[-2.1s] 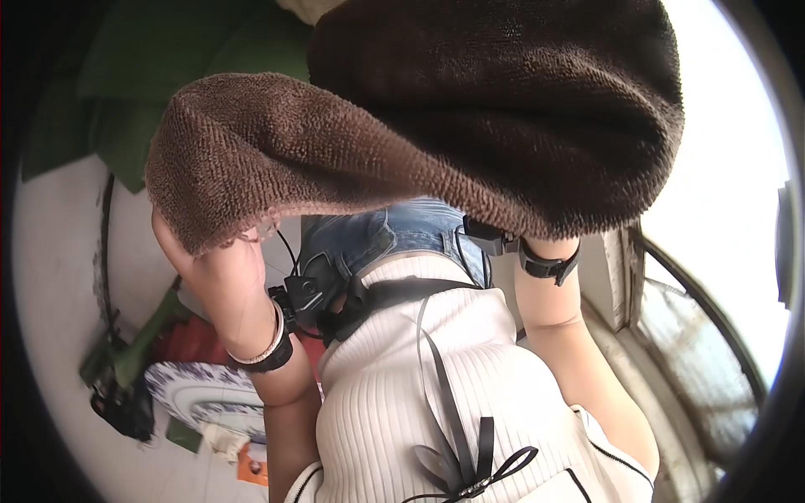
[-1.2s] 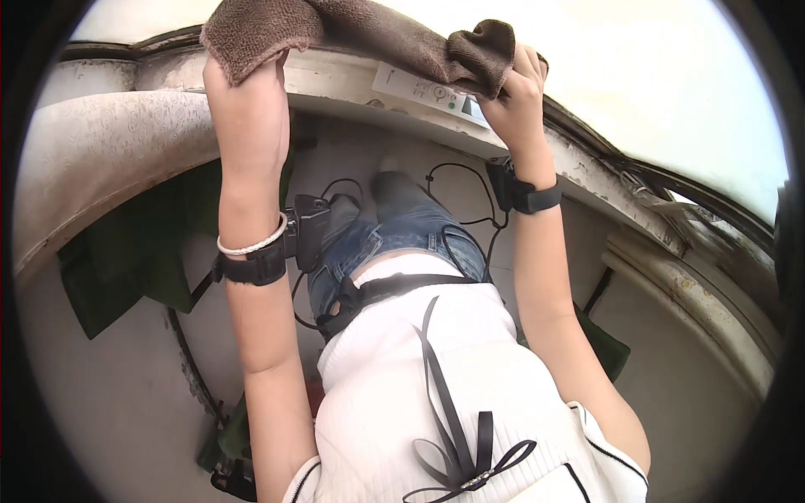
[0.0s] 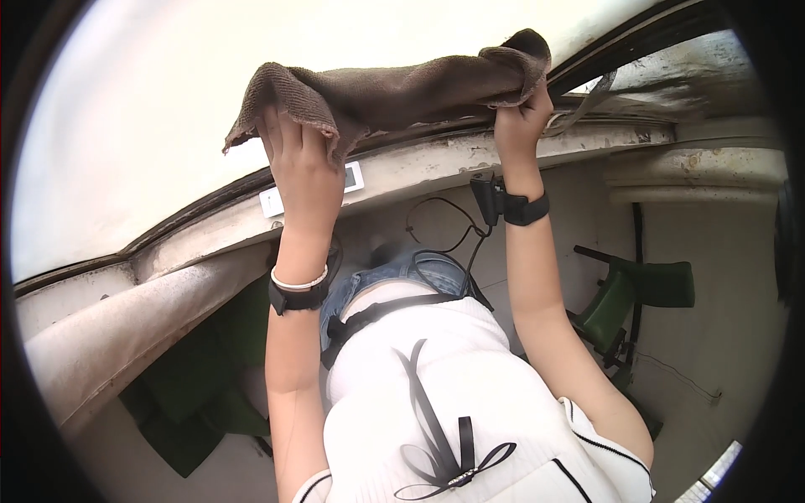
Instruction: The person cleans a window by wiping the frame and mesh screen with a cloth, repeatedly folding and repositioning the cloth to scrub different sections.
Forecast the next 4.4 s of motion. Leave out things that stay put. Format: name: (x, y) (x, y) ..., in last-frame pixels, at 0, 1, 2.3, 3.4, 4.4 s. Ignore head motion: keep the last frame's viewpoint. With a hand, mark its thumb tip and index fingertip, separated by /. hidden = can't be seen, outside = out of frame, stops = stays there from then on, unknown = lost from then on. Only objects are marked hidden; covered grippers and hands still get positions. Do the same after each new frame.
brown cloth: (396, 96) (455, 165) (713, 76) hidden (718, 51)
left hand: (329, 137)/(318, 103) (455, 259)/(456, 214) (679, 72)/(695, 45) unknown
right hand: (501, 73)/(503, 56) (488, 97)/(488, 80) (730, 81)/(728, 60) unknown

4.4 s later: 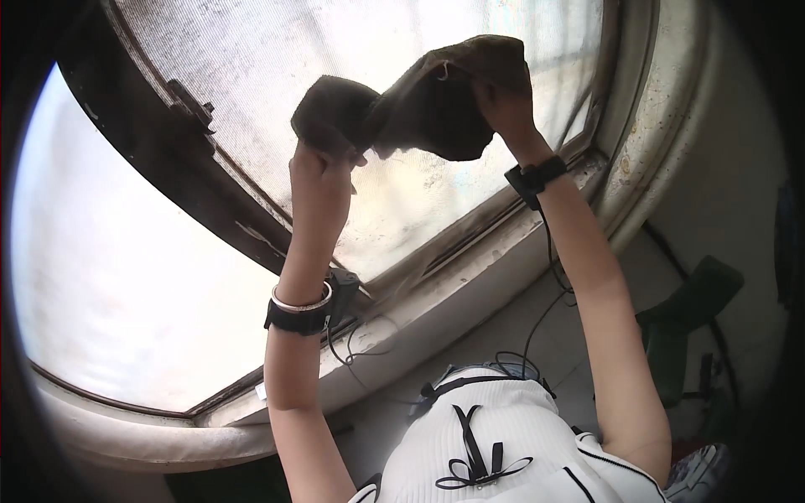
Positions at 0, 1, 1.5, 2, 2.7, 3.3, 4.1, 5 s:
brown cloth: (409, 107) (449, 206) (441, 194) (388, 176) (323, 168) (305, 130) outside (289, 105)
left hand: (339, 147)/(352, 143) (431, 262)/(437, 258) (450, 252)/(433, 245) (329, 233)/(326, 228) (294, 210)/(294, 192) (280, 159)/(270, 135) (149, 11)/outside (302, 176)/(259, 132)
right hand: (466, 86)/(471, 69) (426, 201)/(433, 186) (421, 205)/(428, 186) (406, 184)/(402, 165) (340, 182)/(327, 137) (338, 170)/(331, 152) outside (320, 129)/(300, 104)

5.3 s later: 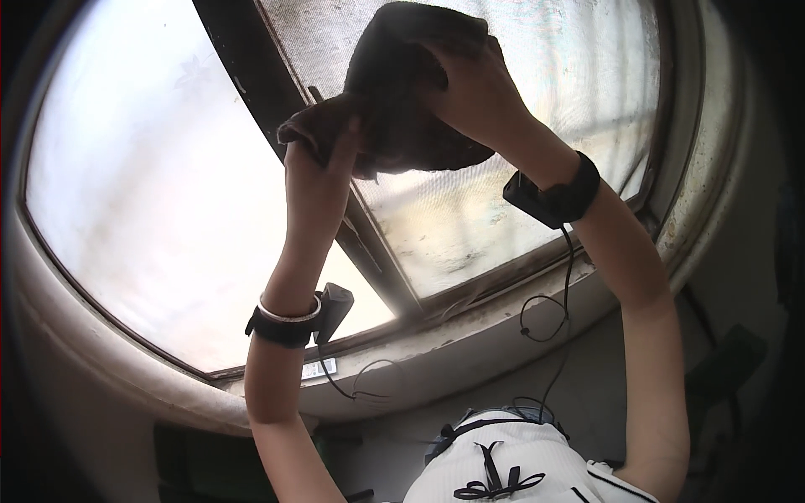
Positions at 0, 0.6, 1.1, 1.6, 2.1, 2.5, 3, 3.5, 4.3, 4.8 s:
brown cloth: (392, 98) (360, 86) (378, 123) (365, 68) (407, 118) (378, 60) (454, 194) (482, 228) (498, 226) (506, 205)
left hand: (359, 127)/(339, 99) (379, 110)/(356, 65) (360, 135)/(359, 107) (343, 86)/(344, 55) (384, 155)/(390, 121) (376, 109)/(366, 76) (434, 224)/(441, 201) (475, 259)/(479, 234) (489, 260)/(492, 235) (500, 249)/(495, 213)
right hand: (417, 78)/(402, 36) (357, 64)/(357, 56) (379, 92)/(376, 77) (370, 45)/(368, 29) (422, 112)/(407, 77) (390, 80)/(382, 44) (471, 195)/(466, 167) (491, 239)/(496, 227) (500, 243)/(504, 237) (509, 204)/(513, 196)

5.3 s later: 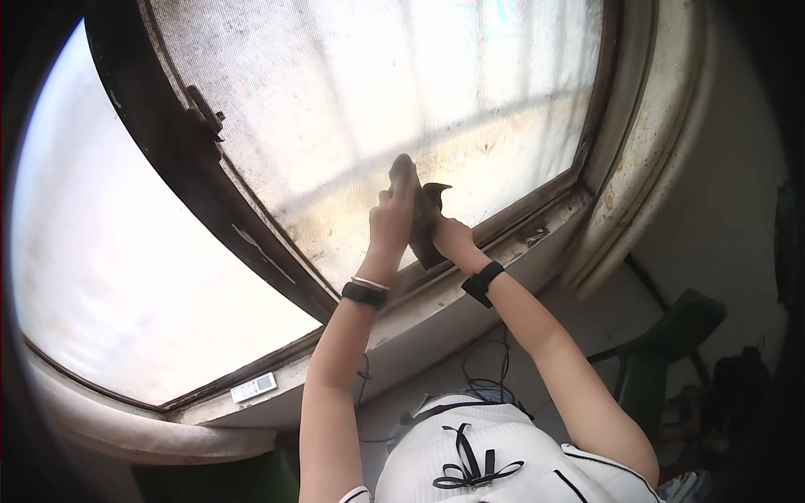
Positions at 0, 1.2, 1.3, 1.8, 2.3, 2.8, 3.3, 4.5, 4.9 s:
brown cloth: (421, 214) (413, 242) (422, 245) (374, 248) (333, 301) (459, 257) (344, 277) (293, 232) (321, 276)
left hand: (405, 209)/(409, 169) (400, 206)/(417, 174) (406, 213)/(416, 194) (371, 282)/(367, 278) (339, 321)/(334, 312) (417, 272)/(410, 267) (326, 322)/(325, 321) (324, 308)/(313, 292) (331, 317)/(323, 311)
right hand: (434, 229)/(436, 211) (411, 261)/(414, 257) (423, 266)/(425, 263) (354, 215)/(356, 200) (339, 291)/(331, 279) (492, 233)/(497, 220) (326, 281)/(315, 252) (299, 265)/(288, 233) (323, 288)/(306, 267)

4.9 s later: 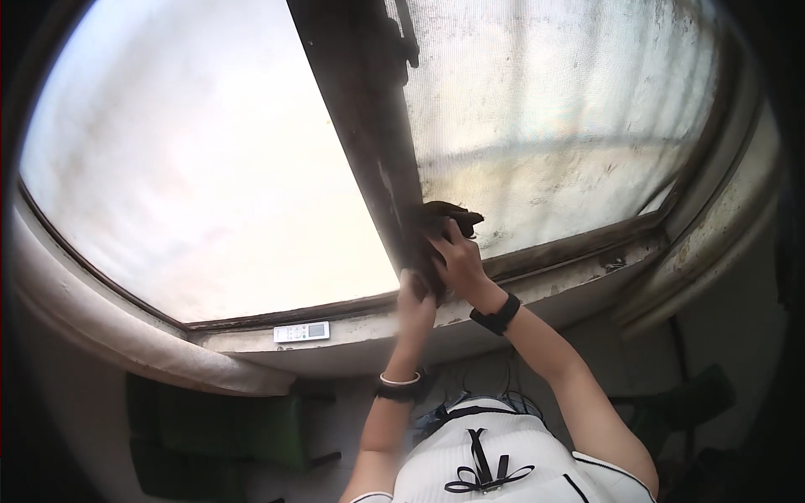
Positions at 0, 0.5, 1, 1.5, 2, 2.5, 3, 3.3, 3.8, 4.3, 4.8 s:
brown cloth: (434, 239) (421, 178) (421, 113) (416, 100) (480, 287) (504, 107) (497, 68) (497, 129) (486, 276) (538, 180) (523, 182)
left hand: (427, 282)/(423, 274) (424, 249)/(413, 224) (416, 215)/(426, 203) (391, 188)/(417, 177) (456, 268)/(464, 293) (484, 101)/(478, 122) (492, 84)/(503, 55) (487, 147)/(492, 137) (469, 296)/(467, 294) (517, 200)/(516, 187) (509, 200)/(512, 177)
right hand: (432, 252)/(424, 225) (419, 182)/(411, 159) (435, 103)/(417, 66) (414, 118)/(399, 84) (490, 290)/(487, 291) (536, 90)/(548, 64) (504, 77)/(511, 56) (499, 151)/(502, 137) (486, 286)/(487, 279) (545, 192)/(546, 186) (526, 190)/(531, 186)

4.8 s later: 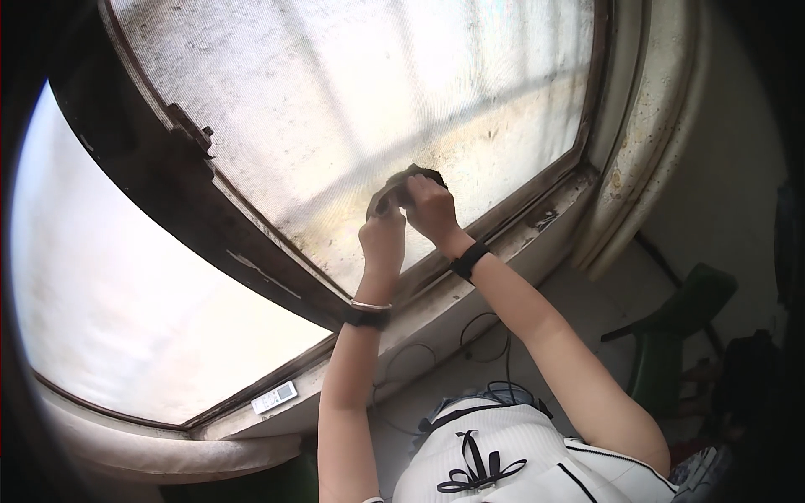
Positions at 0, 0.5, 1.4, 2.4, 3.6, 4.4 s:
brown cloth: (402, 189) (413, 231) (409, 241) (356, 217) (406, 296) (422, 319)
left hand: (396, 212)/(389, 189) (407, 247)/(401, 228) (409, 253)/(398, 241) (349, 231)/(341, 219) (405, 314)/(409, 309) (386, 318)/(391, 318)
right hand: (409, 195)/(411, 190) (420, 241)/(422, 234) (424, 244)/(409, 199) (367, 217)/(357, 199) (403, 293)/(401, 290) (449, 295)/(454, 271)

